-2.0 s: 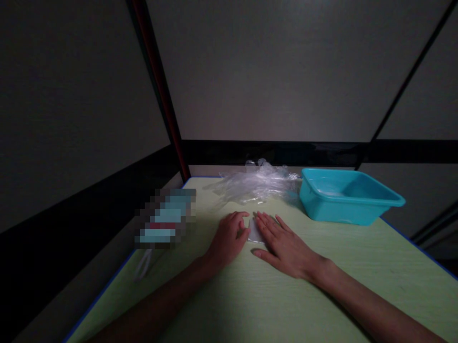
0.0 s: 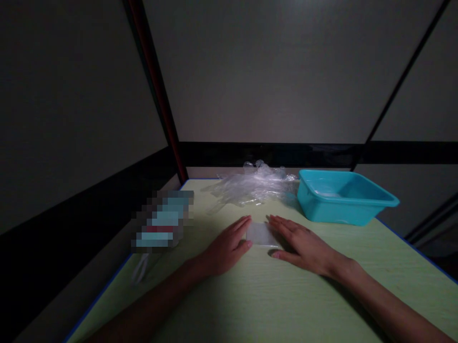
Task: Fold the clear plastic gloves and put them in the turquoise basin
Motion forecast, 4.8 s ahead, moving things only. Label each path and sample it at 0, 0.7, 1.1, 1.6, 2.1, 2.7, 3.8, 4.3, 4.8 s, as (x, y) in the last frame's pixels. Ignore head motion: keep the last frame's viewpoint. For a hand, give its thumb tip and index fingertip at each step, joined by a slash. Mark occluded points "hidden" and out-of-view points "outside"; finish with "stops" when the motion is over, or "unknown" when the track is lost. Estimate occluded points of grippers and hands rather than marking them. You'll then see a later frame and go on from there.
left hand: (251, 244)/(254, 222) (253, 249)/(259, 232) (252, 248)/(259, 233) (254, 235)/(250, 241) (254, 234)/(250, 240) (256, 241)/(254, 236) (259, 242)/(254, 215) (258, 242)/(259, 227) (260, 243)/(259, 224)
right hand: (274, 258)/(268, 226) (270, 246)/(274, 251) (275, 241)/(271, 245) (274, 224)/(276, 228) (269, 235)/(263, 230) (265, 238)/(261, 233) (265, 238)/(260, 215) (265, 238)/(260, 229) (264, 238)/(259, 228)

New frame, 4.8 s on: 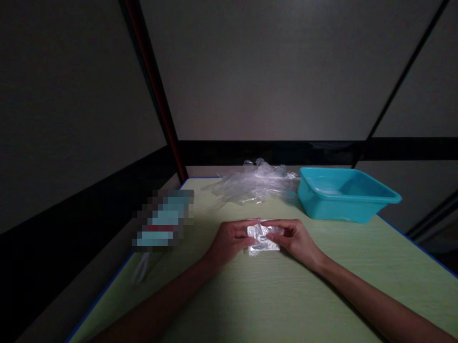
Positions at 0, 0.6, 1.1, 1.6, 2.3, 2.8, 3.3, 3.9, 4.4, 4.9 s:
folded clear plastic glove: (263, 237) (263, 236) (265, 232) (266, 237) (281, 219) (293, 202) (302, 220) (305, 213) (352, 185) (383, 158)
left hand: (260, 242)/(259, 222) (258, 241)/(257, 217) (259, 243)/(252, 212) (252, 226)/(252, 217) (278, 219)/(279, 214) (295, 204)/(292, 197) (286, 202)/(306, 214) (292, 210)/(304, 207) (299, 198)/(300, 195) (306, 184)/(304, 187)
right hand: (265, 237)/(259, 226) (264, 236)/(258, 223) (267, 240)/(260, 218) (270, 240)/(261, 221) (283, 211)/(278, 190) (304, 212)/(297, 185) (320, 217)/(312, 194) (329, 205)/(309, 192) (366, 187)/(351, 176) (396, 157)/(385, 149)

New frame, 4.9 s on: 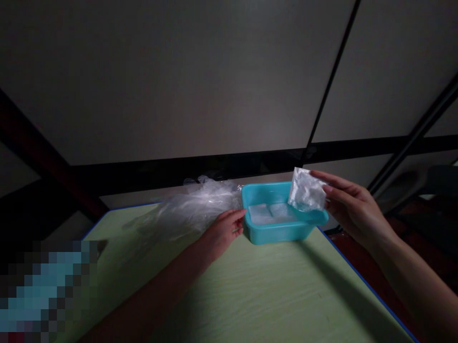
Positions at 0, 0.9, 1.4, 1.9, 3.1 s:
folded clear plastic glove: (308, 191) (290, 240) (271, 265) (269, 224) (269, 224)
turquoise plastic basin: (282, 212) (276, 266) (276, 285) (276, 288) (273, 290)
left hand: (247, 211)/(247, 213) (218, 279)/(231, 258) (214, 306)/(228, 282) (219, 311)/(227, 296) (215, 314)/(226, 293)
right hand: (320, 187)/(313, 174) (296, 245)/(278, 225) (273, 259)/(265, 260) (273, 297)/(261, 259) (266, 296)/(254, 261)

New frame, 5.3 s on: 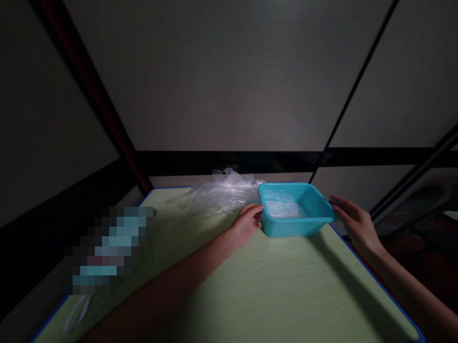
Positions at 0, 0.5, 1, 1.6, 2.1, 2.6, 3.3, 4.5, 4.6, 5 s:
unfolded clear plastic glove: hidden hidden (209, 203) (208, 232) (209, 242) (210, 248) (212, 260) (214, 252) stops
right hand: (332, 205)/(329, 198) (253, 232)/(241, 233) (216, 211)/(210, 212) (227, 241)/(223, 245) (233, 246)/(224, 239) (229, 247)/(225, 227) (233, 262)/(220, 239) (235, 249)/(228, 226) stops

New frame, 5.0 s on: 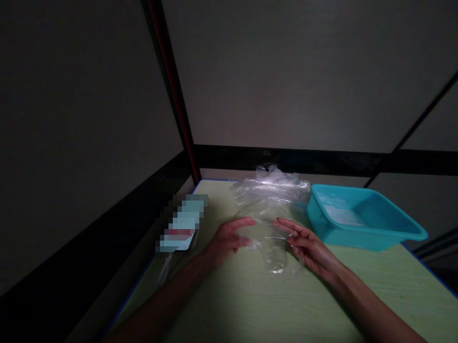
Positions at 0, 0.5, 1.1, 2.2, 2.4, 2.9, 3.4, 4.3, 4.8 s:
unfolded clear plastic glove: (267, 243) (265, 242) (260, 247) (263, 263) (262, 260) (262, 257) (261, 255) (266, 261) (266, 262)
left hand: (251, 244)/(253, 220) (251, 252)/(253, 217) (244, 234)/(246, 213) (249, 237)/(249, 223) (245, 234)/(243, 219) (250, 232)/(247, 217) (242, 225)/(238, 214) (264, 268)/(274, 247) (264, 269)/(274, 251)
right hand: (289, 243)/(281, 221) (286, 241)/(280, 220) (286, 258)/(272, 236) (271, 264)/(261, 238) (272, 255)/(266, 231) (273, 248)/(271, 228) (274, 246)/(273, 227) (309, 287)/(288, 276) (289, 277)/(287, 281)

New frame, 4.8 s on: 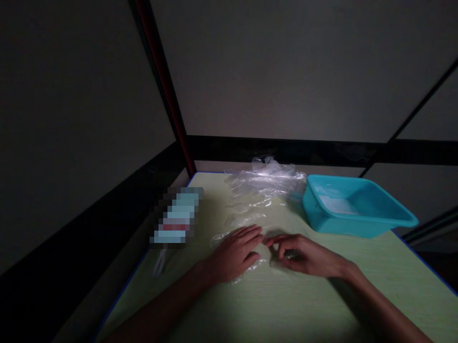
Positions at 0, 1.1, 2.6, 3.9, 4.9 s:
unfolded clear plastic glove: (261, 252) (271, 262) (260, 260) (256, 256) (257, 260)
left hand: (260, 258)/(269, 240) (263, 278)/(274, 254) (242, 233)/(244, 222) (223, 212)/(221, 205) (243, 227)/(244, 211)
right hand: (283, 264)/(281, 269) (279, 237)/(271, 237) (264, 248)/(265, 222) unknown

